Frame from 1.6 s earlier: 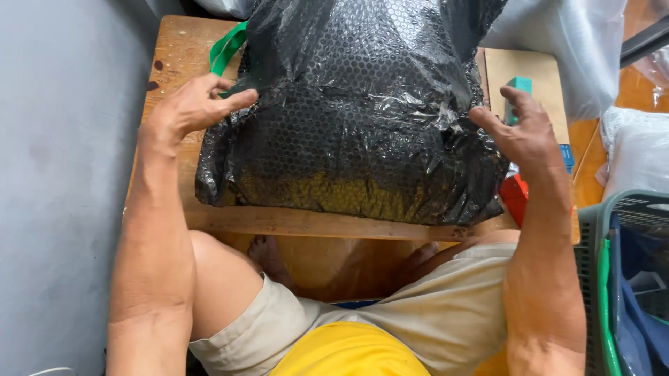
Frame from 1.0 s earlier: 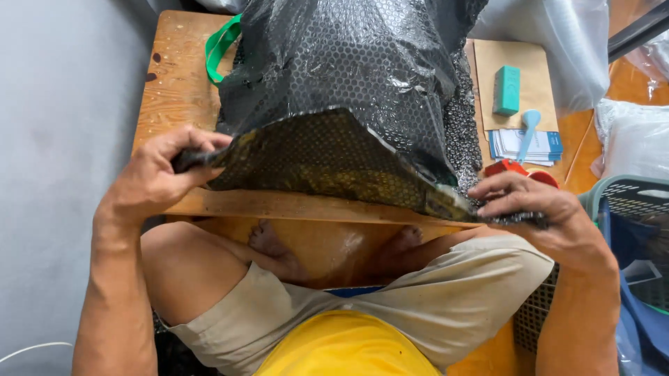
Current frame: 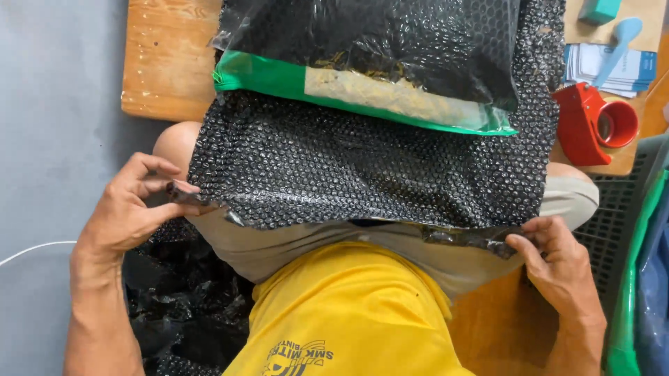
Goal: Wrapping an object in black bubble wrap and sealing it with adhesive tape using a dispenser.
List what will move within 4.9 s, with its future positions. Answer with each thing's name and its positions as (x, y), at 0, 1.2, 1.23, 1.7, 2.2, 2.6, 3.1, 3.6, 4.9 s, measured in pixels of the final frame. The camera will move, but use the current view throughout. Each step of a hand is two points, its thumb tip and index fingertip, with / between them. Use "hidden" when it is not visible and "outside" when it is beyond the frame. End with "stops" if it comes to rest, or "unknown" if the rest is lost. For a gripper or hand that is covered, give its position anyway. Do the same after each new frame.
black bubble wrap sheet: (366, 151) (375, 153) (374, 153) (375, 146) (367, 151) (365, 152) (374, 132) (401, 69) (405, 53)
left hand: (184, 212)/(174, 175) (336, 188)/(330, 180) (334, 187)/(329, 179) (322, 179)/(316, 165) (264, 165)/(242, 162) (223, 187)/(220, 173) (179, 127)/(168, 126) (284, 113)/(258, 33) (342, 73)/(328, 61)
right hand: (513, 243)/(524, 234) (489, 225)/(504, 212) (483, 228)/(502, 211) (512, 227)/(503, 217) (514, 228)/(507, 224) (508, 227)/(496, 218) (584, 195)/(584, 191) (635, 138)/(625, 135) (532, 119)/(542, 105)

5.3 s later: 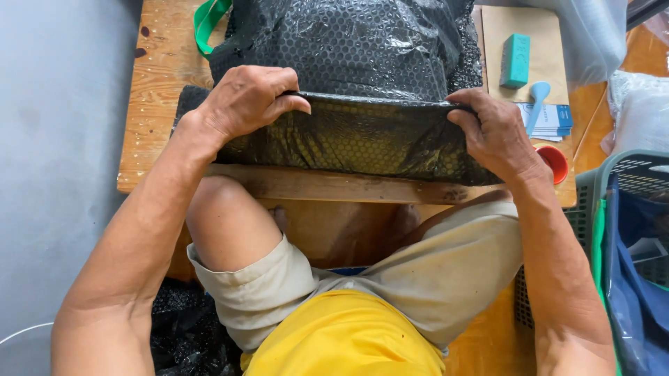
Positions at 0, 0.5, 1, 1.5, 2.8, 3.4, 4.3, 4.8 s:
black bubble wrap sheet: (345, 104) (339, 101) (339, 98) (343, 102) (324, 99) (339, 93) (349, 94) (354, 96)
left hand: (309, 105)/(288, 95) (304, 109)/(286, 103) (319, 118)/(305, 111) (343, 76)/(336, 92) (192, 168)/(184, 155) (304, 105)/(295, 85) (361, 113)/(348, 102) (360, 112)/(348, 102)
right hand: (451, 112)/(449, 98) (421, 131)/(441, 104) (371, 143)/(378, 139) (363, 113)/(391, 115) (353, 114)/(378, 106) (351, 112)/(380, 109) (461, 120)/(461, 135) (477, 136)/(480, 150)

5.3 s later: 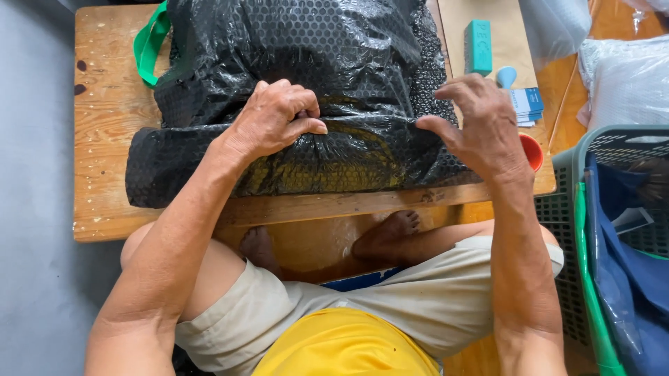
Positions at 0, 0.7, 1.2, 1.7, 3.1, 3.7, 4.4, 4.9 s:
black bubble wrap sheet: (308, 110) (304, 94) (294, 93) (293, 100) (307, 102) (302, 97) (289, 99) (278, 103)
red tape dispenser: (530, 154) (530, 154) (530, 154) (530, 154) (530, 154) (492, 142) (549, 123) (330, 146)
left hand: (326, 128)/(311, 120) (323, 128)/(307, 119) (278, 127)/(265, 126) (279, 122)/(276, 126) (321, 120)/(294, 104) (352, 114)/(354, 95) (349, 135)/(346, 129) (254, 76)/(302, 62)
right hand: (414, 124)/(432, 102) (319, 138)/(330, 124) (322, 131)/(336, 125) (302, 125)/(312, 123) (349, 117)/(358, 123) (489, 131)/(504, 131) (546, 128)/(554, 137) (362, 149)/(354, 140)

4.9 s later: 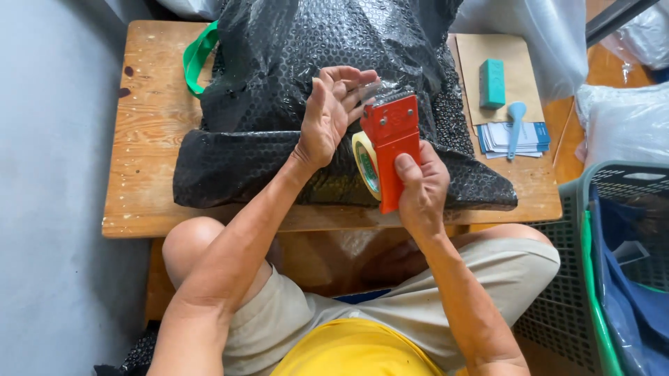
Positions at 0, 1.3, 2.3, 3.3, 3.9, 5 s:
black bubble wrap sheet: (329, 110) (335, 94) stops
red tape dispenser: (389, 149) (370, 145) (365, 147) (367, 142) (371, 142) (375, 149)
piece of clear tape: (376, 92) (357, 97) (355, 97) (352, 74) (352, 71) (357, 106)
left hand: (316, 83)/(355, 75) (343, 53)/(338, 49) (348, 79)/(331, 57) (340, 42)/(318, 19) (344, 53)/(323, 26) (371, 127)/(377, 112)
right hand: (406, 157)/(396, 149) (374, 154)/(374, 155) (370, 156)/(373, 159) (374, 154)/(376, 159) (353, 165)/(376, 155) (351, 160)/(370, 160)

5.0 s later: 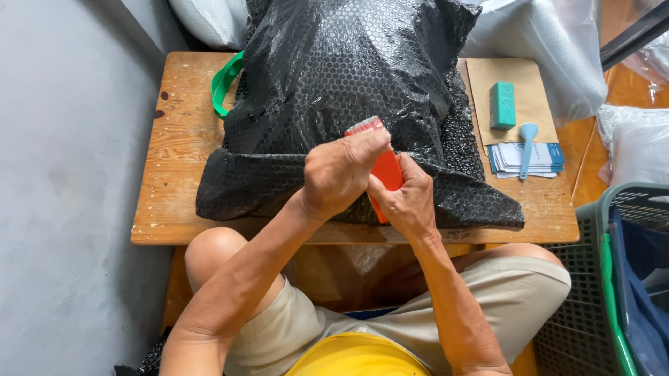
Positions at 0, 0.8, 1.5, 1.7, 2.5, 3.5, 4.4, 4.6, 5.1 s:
black bubble wrap sheet: (350, 115) (350, 115) (361, 131) (363, 130) (358, 129) (357, 122) stops
red tape dispenser: (382, 167) (374, 156) (470, 153) (622, 147) (559, 210) stops
piece of clear tape: (366, 127) (415, 235) (314, 112) (317, 102) (310, 101) (367, 139) (363, 144) (368, 152) (377, 138)
left hand: (378, 146)/(385, 133) (428, 272)/(435, 260) (357, 147)/(335, 118) (353, 142)/(333, 112) (359, 142)/(322, 107) (301, 133)/(337, 102) (370, 171)/(352, 103) (332, 128)/(313, 73) (374, 149)/(380, 132)
right hand: (361, 177)/(379, 178) (366, 170)/(380, 174) (443, 166)/(452, 166) (572, 158)/(604, 152) (498, 159)/(515, 153) (377, 145)/(375, 143) (379, 153)/(384, 152) (379, 151)/(384, 150) (377, 144)/(378, 148)

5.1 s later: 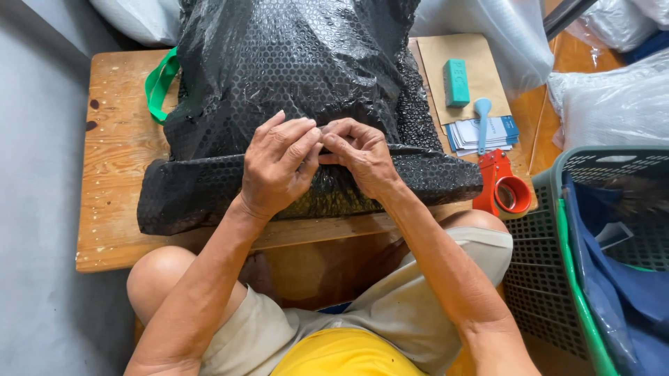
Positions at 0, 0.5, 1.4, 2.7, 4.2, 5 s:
piece of clear tape: (322, 131) (308, 123) (319, 138) (316, 135) (304, 135) (295, 131)
left hand: (318, 143)/(319, 125) (296, 115)/(292, 99) (311, 142)/(319, 109) (304, 141)/(322, 100) (296, 153)/(274, 85) (301, 150)/(269, 84)
right hand: (326, 136)/(328, 140) (318, 146)/(319, 133) (338, 130)/(331, 117) (313, 154)/(317, 123) (304, 161)/(322, 121) (300, 131)/(305, 116)

